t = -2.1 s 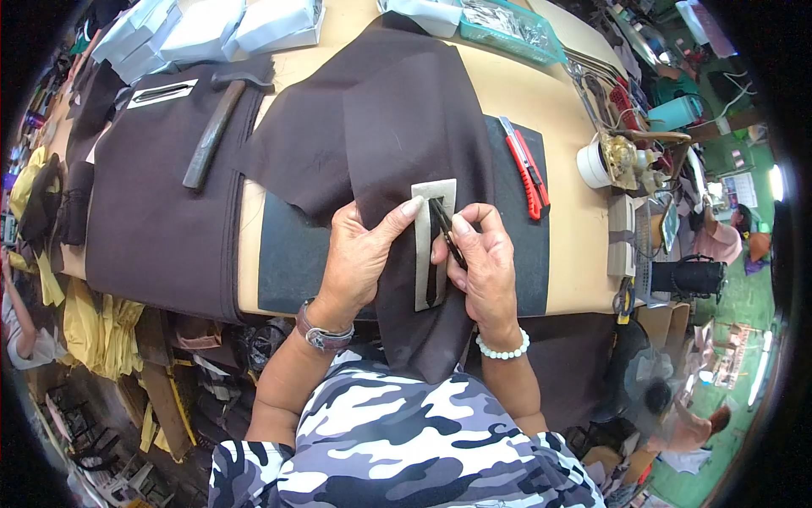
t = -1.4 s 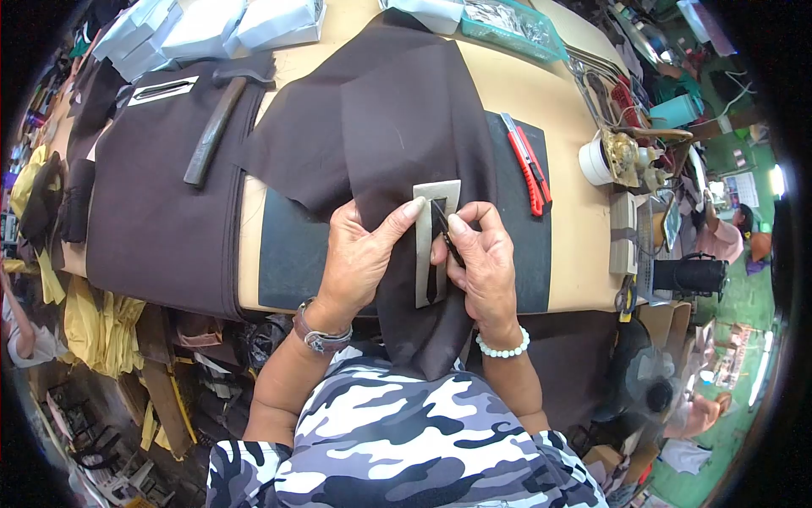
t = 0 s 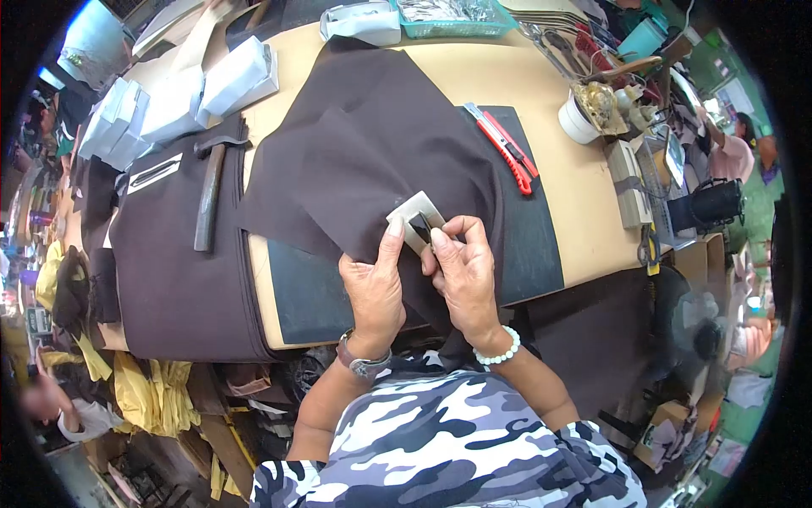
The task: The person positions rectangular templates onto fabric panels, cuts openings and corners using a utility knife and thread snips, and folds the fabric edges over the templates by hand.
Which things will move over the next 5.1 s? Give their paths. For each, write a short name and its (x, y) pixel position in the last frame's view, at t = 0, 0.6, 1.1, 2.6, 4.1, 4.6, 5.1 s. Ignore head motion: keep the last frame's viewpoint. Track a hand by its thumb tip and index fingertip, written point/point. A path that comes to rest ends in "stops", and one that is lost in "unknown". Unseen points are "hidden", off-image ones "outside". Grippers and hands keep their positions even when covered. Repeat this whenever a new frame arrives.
dark brown fabric panel with white template: (374, 178) (382, 177) (343, 176) (340, 202) (333, 201) (314, 198) (301, 212)
black thread snips: (426, 235) (529, 238) hidden (527, 243) stops
left hand: (392, 224)/(389, 213) (377, 207)/(372, 193) (373, 216)/(374, 218) (320, 274)/(311, 252) (356, 277)/(350, 269) (344, 276)/(330, 254) (336, 296)/(325, 272)
right hand: (436, 232)/(442, 232) (528, 230)/(535, 216) (413, 222)/(399, 209) (429, 276)/(408, 237) (397, 264)/(395, 216) (348, 261)/(330, 217) (342, 252)/(321, 193)

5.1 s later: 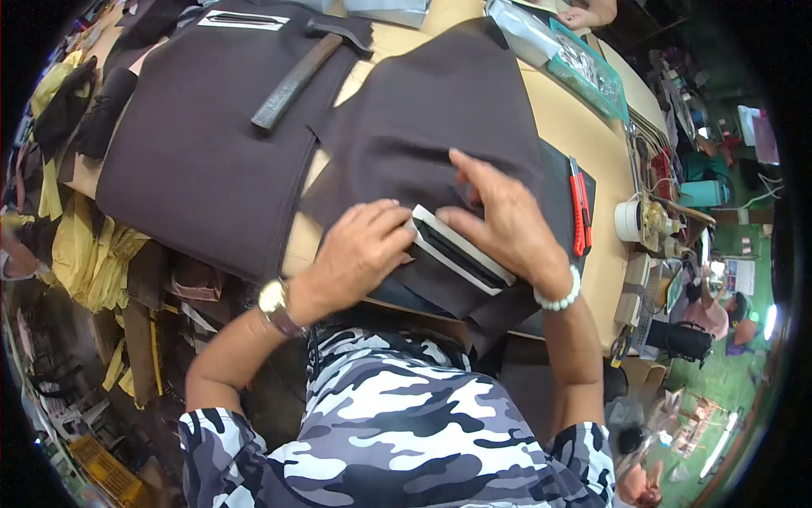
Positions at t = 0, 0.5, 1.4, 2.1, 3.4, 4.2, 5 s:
dark brown fabric panel with white template: (425, 159) (433, 172) (519, 53) (490, 221) (494, 217) (485, 207) (472, 213)
left hand: (405, 258)/(413, 229) (410, 268)/(414, 227) (247, 28)/(253, 14) (376, 172)/(378, 149) (510, 237)/(508, 225) (482, 243)/(490, 233) (443, 242)/(439, 228)
right hand: (445, 221)/(456, 155) (370, 126)/(370, 116) (691, 72)/(684, 68) (594, 273)/(598, 273) (525, 251)/(531, 231) (497, 233)/(515, 199) (481, 232)/(505, 190)

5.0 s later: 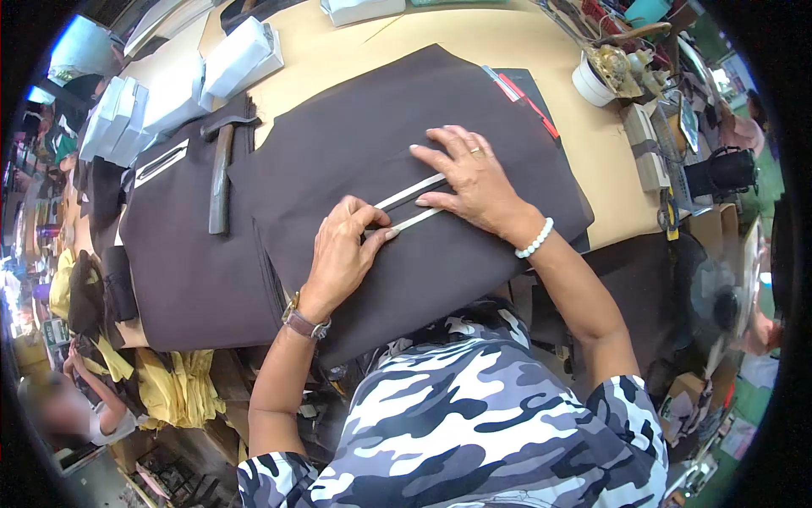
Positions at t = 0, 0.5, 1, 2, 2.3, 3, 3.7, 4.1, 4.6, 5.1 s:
dark brown fabric panel with white template: (400, 190) (403, 200) (402, 207) (401, 207) (353, 220) (240, 279) (208, 394) (210, 386) (224, 366) (224, 421)
left hand: (389, 233)/(379, 223) (383, 242)/(364, 226) (385, 245)/(363, 216) (271, 210)/(270, 197) (176, 225)/(176, 211) (146, 424)/(136, 414) (60, 395)/(51, 395) (61, 382)/(53, 383) (92, 403)/(85, 398) (78, 465)/(74, 462)
right hand: (424, 200)/(417, 149) (409, 209)/(398, 161) (383, 223)/(366, 181) (353, 189)/(339, 162) (372, 142)/(373, 127) (293, 430)/(288, 412) outside/(214, 485) (224, 499)/(230, 467) (244, 425)/(249, 400) outside/(186, 489)

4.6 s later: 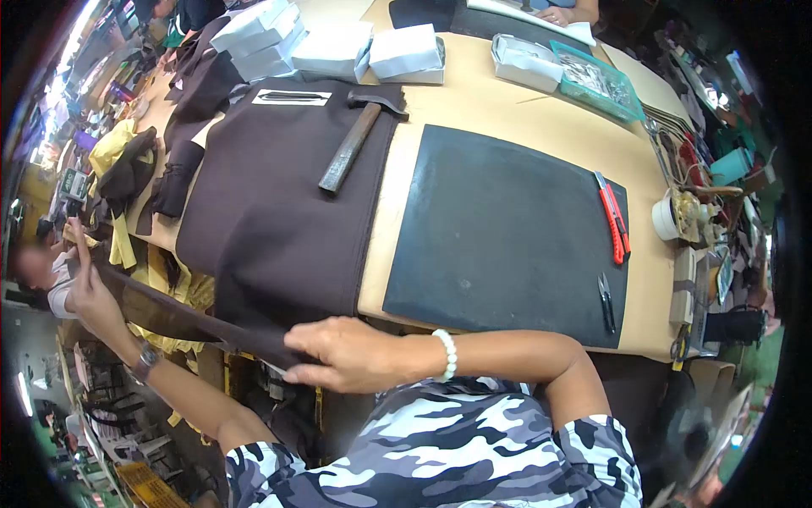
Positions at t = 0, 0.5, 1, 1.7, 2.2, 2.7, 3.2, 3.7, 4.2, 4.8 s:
dark brown fabric panel with white template: (247, 311) (221, 363) (281, 208) (307, 178) (307, 196) (286, 209) (297, 195) (290, 191) stops
hammer with wooden handle: (351, 145) (351, 145) hidden hidden hidden hidden hidden hidden (401, 123) (363, 143)
left hand: (90, 267)/(85, 256) (34, 312)/(31, 306) (174, 113)/(172, 111) (237, 202)/(192, 178) (231, 237)/(220, 233) (160, 235)/(149, 229) (321, 97)/(299, 89) (316, 97)/(293, 90) (333, 101)/(293, 93) (324, 92)/(292, 92)
right hand: (290, 378)/(303, 356) (228, 454)/(230, 426) (350, 122)/(355, 104) (386, 92)/(395, 78) (386, 91)/(396, 77) (386, 90)/(401, 76) (386, 88)/(399, 76) (394, 108)/(402, 80) (429, 88)/(422, 55) (395, 111)/(392, 81)

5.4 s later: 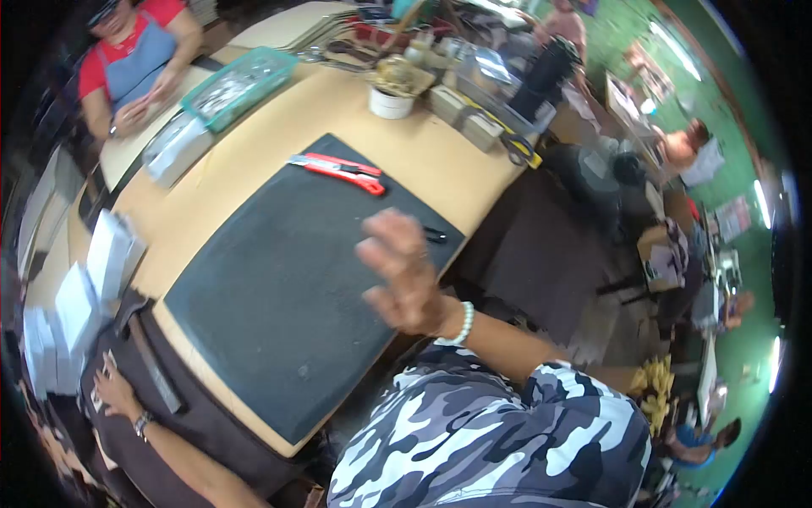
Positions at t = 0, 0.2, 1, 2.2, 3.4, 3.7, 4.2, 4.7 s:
dark brown fabric panel with white template: (539, 260) (539, 260) (541, 253) (553, 239) (434, 334) (290, 336) (233, 345) (257, 340)
black thread snips: (433, 235) (433, 235) (433, 235) (433, 235) (433, 235) (427, 234) (417, 232) (407, 231)
left hand: (112, 358)/(97, 367) (109, 361)/(95, 364) (157, 291)/(128, 277) (507, 296)/(506, 242) (233, 489)/(226, 468) (169, 490)/(145, 455) (343, 323)/(302, 278) (393, 343)/(366, 298)
right hand: (364, 293)/(363, 244) (502, 231)/(517, 213) (574, 261)/(584, 262) (534, 252)/(535, 245) (569, 217)/(568, 204) (329, 129)/(321, 117) (202, 191)/(193, 176) (415, 239)/(417, 222)

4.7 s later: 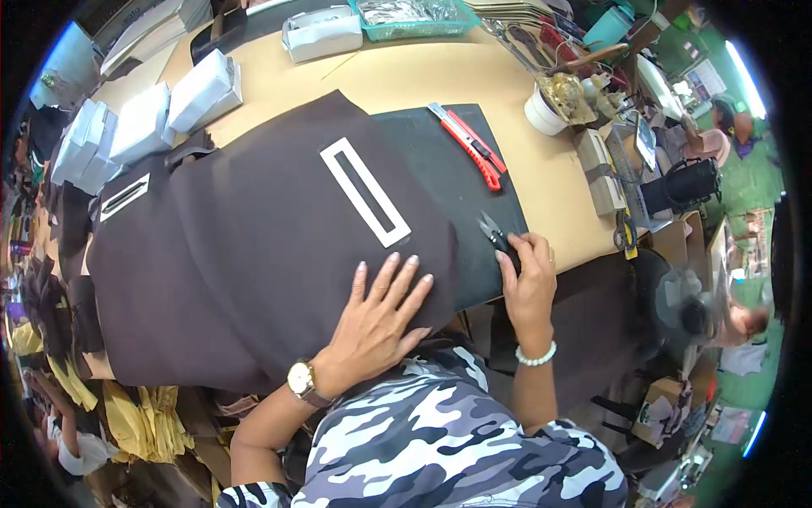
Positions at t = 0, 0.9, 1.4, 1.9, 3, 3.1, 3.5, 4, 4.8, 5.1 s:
dark brown fabric panel with white template: (298, 248) (327, 262) (307, 259) (307, 259) (307, 259) (307, 259) (307, 259) (307, 259) (331, 248) (348, 271)
black thread snips: (500, 241) (487, 252) (487, 252) (487, 252) (487, 252) (487, 252) (487, 252) (487, 252) (487, 252) (479, 247)
red utility knife: (471, 146) (471, 146) (451, 143) (412, 186) (394, 162) (396, 165) (420, 185) (461, 225) (476, 137) (481, 145)
left hand: (423, 332)/(428, 278) (417, 239)/(403, 200) (415, 211)/(354, 144) (403, 209)/(350, 144) (398, 209)/(346, 148) (398, 209)/(346, 148) (405, 209)/(349, 149) unknown
right hand: (503, 253)/(514, 240) (511, 207)/(520, 197) (458, 166)/(467, 151) (431, 209)/(415, 168) (411, 167)/(401, 156) (417, 171)/(401, 157) (445, 191)/(419, 175) (492, 239)/(462, 210) (481, 159)/(497, 137) (489, 263)/(492, 238)

